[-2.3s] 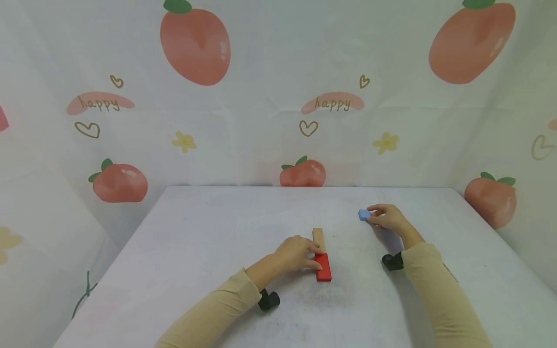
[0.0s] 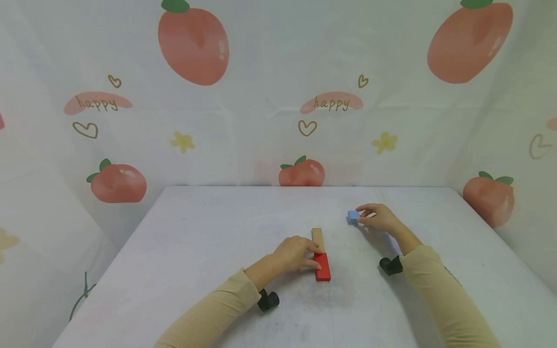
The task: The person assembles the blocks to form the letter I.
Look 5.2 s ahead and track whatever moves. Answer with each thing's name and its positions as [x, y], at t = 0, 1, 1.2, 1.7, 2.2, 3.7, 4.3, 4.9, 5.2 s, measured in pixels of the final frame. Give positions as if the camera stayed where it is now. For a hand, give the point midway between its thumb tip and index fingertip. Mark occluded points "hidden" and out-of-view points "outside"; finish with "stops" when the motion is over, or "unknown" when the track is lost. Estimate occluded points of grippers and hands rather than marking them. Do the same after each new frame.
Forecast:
small blue block: [353, 217] [345, 218] [344, 218] [341, 218] [338, 219] [328, 221] [325, 221] stops
right hand: [356, 216] [348, 218] [347, 218] [343, 219] [340, 220] [331, 221] [328, 222] stops

